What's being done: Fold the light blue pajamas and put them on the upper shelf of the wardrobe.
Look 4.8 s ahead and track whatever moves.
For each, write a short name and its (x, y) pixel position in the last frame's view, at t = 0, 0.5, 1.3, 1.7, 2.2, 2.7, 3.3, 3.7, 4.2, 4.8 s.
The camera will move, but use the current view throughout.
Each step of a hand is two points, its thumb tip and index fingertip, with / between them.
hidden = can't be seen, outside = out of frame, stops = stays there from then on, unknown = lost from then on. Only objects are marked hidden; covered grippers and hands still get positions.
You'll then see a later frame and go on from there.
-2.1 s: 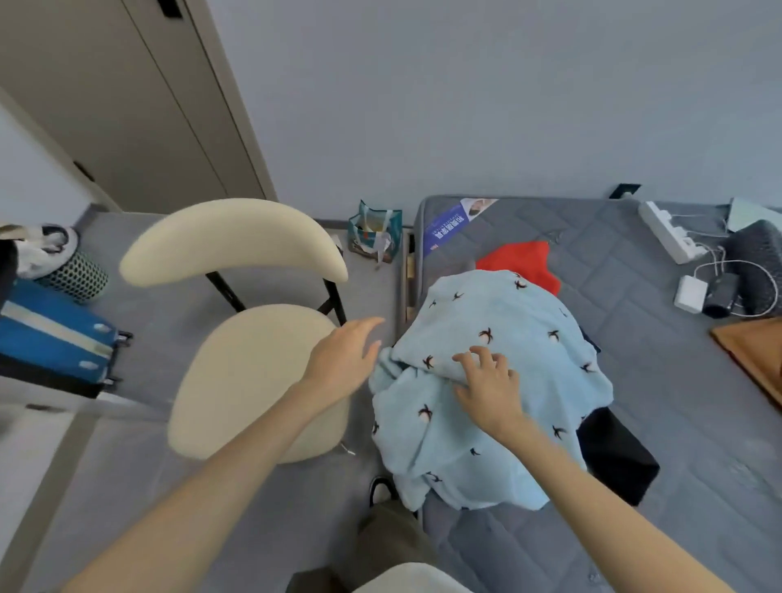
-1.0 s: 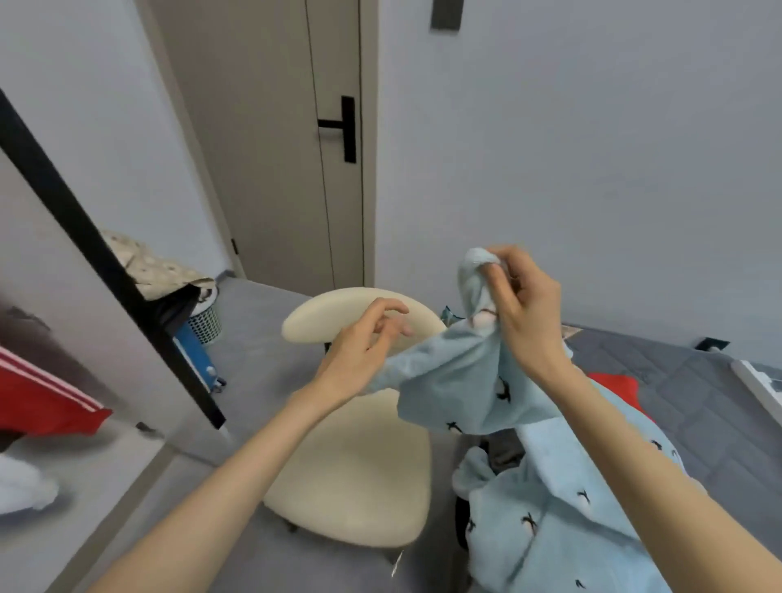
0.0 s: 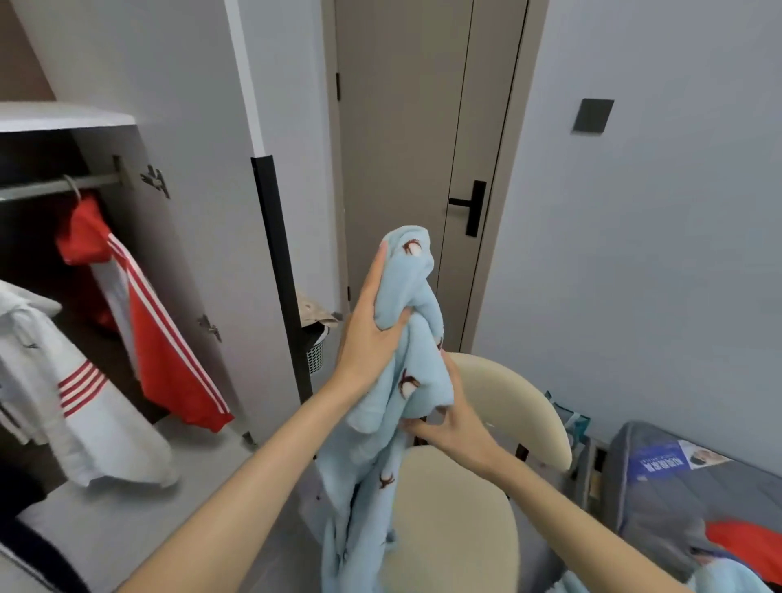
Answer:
light blue pajama pants: (385, 397) (391, 385) (366, 418) (390, 404) (410, 403) (353, 429) (344, 428) (266, 442) (52, 469) outside
left hand: (409, 302)/(384, 244) (362, 347)/(305, 280) (357, 309)/(351, 276) (345, 337)/(319, 285) (361, 353)/(367, 320) (365, 279)/(353, 270) (316, 425)/(283, 358) (100, 413)/(96, 401) outside outside
right hand: (398, 419)/(427, 345) (411, 275)/(418, 278) (392, 380)/(404, 329) (398, 275)/(404, 256) (420, 262)/(410, 255) (378, 325)/(375, 272) (305, 221)/(320, 241) (283, 244)/(295, 244) (179, 178)/(166, 171) (134, 254)/(125, 258)

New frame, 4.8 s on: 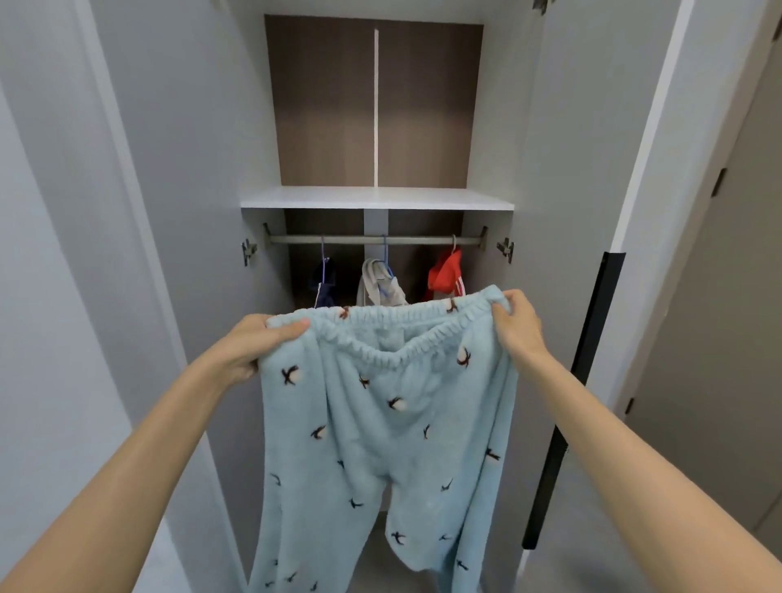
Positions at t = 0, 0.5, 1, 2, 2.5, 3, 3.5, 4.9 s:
light blue pajama pants: (389, 434) (394, 456) (415, 480) (450, 475) (422, 471) (474, 423) (690, 566) outside
left hand: (310, 326)/(306, 336) (344, 347)/(342, 352) (416, 357)/(417, 358) (423, 355)/(424, 360) (430, 355)/(426, 351) (505, 325)/(499, 312) outside/(777, 495) outside
right hand: (499, 302)/(491, 302) (476, 349)/(470, 351) (431, 365)/(433, 363) (506, 351)/(499, 347) (502, 371)/(495, 371) (581, 349)/(568, 334) outside outside

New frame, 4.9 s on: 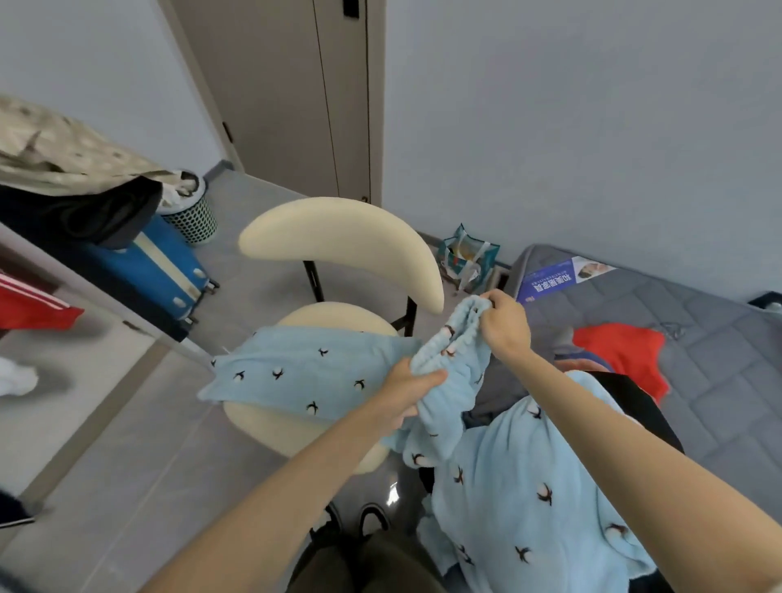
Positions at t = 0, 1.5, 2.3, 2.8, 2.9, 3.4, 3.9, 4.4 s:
light blue pajama pants: (360, 377) (364, 375) (303, 355) (310, 364) (312, 364) (316, 366) (367, 381) (305, 372)
left hand: (445, 374)/(446, 368) (383, 385)/(372, 367) (279, 347)/(277, 352) (314, 375)/(313, 347) (313, 373)/(310, 344) (317, 364)/(310, 345) (374, 381)/(369, 368) (262, 358)/(270, 360)
right hand: (496, 313)/(478, 305) (435, 373)/(459, 387) (310, 350)/(320, 345) (337, 374)/(359, 354) (338, 369)/(360, 350) (340, 361)/(377, 347) (389, 368)/(429, 346) (328, 353)/(336, 336)

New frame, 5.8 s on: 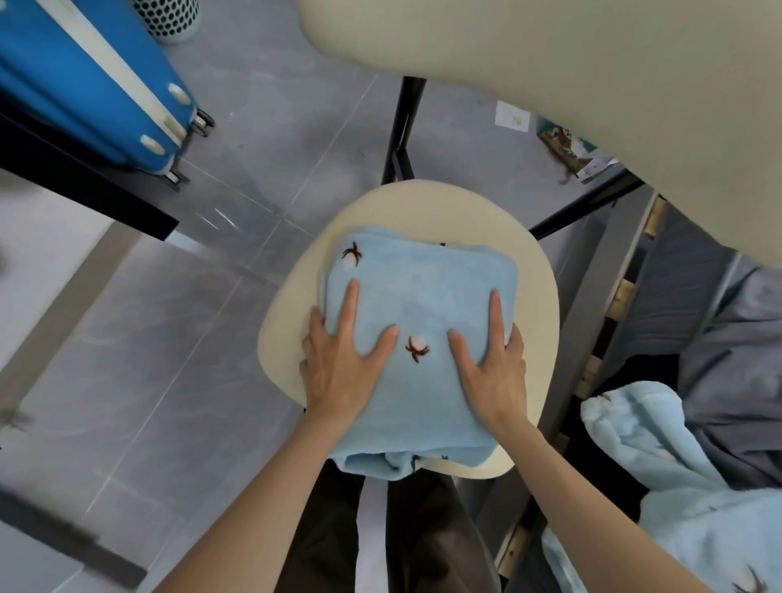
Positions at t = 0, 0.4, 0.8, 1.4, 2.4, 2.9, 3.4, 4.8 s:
light blue pajama pants: (418, 348) (420, 345) (414, 361) outside hidden hidden hidden hidden
left hand: (394, 325)/(352, 278) (399, 317)/(357, 274) (367, 325)/(307, 284) outside unknown
right hand: (451, 328)/(499, 287) (448, 324)/(498, 282) (442, 326)/(493, 250) outside unknown

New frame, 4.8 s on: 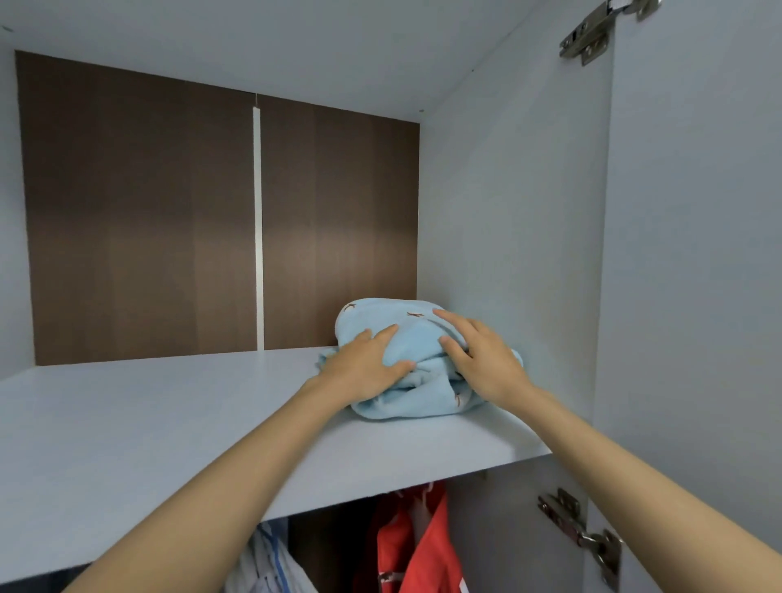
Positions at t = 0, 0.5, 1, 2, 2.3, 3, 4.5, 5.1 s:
left hand: (413, 359)/(393, 321) (426, 434)/(424, 378) outside unknown
right hand: (444, 335)/(435, 311) (491, 444)/(473, 408) outside unknown

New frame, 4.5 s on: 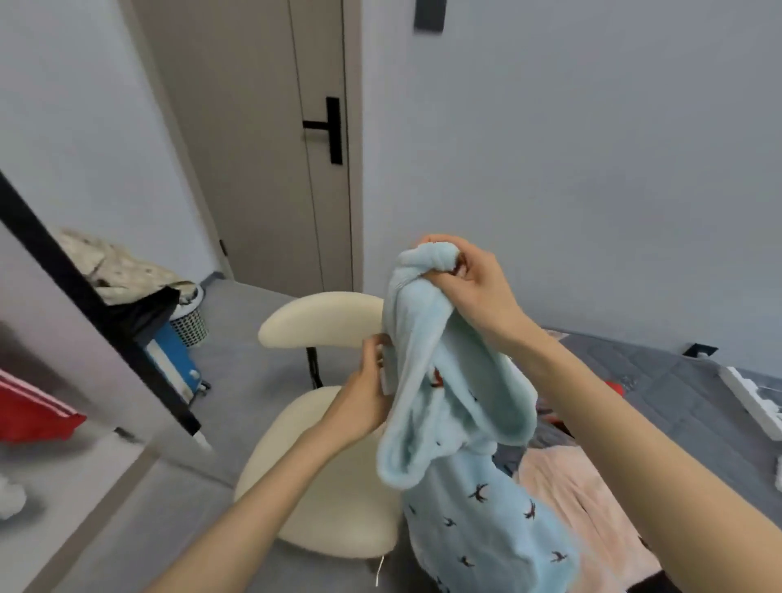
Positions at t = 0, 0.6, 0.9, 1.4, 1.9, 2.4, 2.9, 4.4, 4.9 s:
light blue pajama top: (458, 428) (187, 383) (80, 396) (202, 367) (239, 304) (231, 310) (178, 397) (116, 360) (190, 410)
left hand: (414, 368)/(396, 340) (134, 263)/(128, 268) (48, 157)/(23, 170) (70, 212)/(51, 184) (212, 391)/(160, 261) (116, 254)/(138, 219) (158, 253)/(168, 241) outside (84, 315)/(95, 319)
right hand: (432, 277)/(416, 255) (262, 226)/(257, 186) (125, 415)/(155, 395) (149, 206)/(168, 225) (205, 92)/(198, 83) (303, 159)/(293, 142) (228, 319)/(222, 294) (158, 231)/(165, 220) (245, 271)/(242, 261)

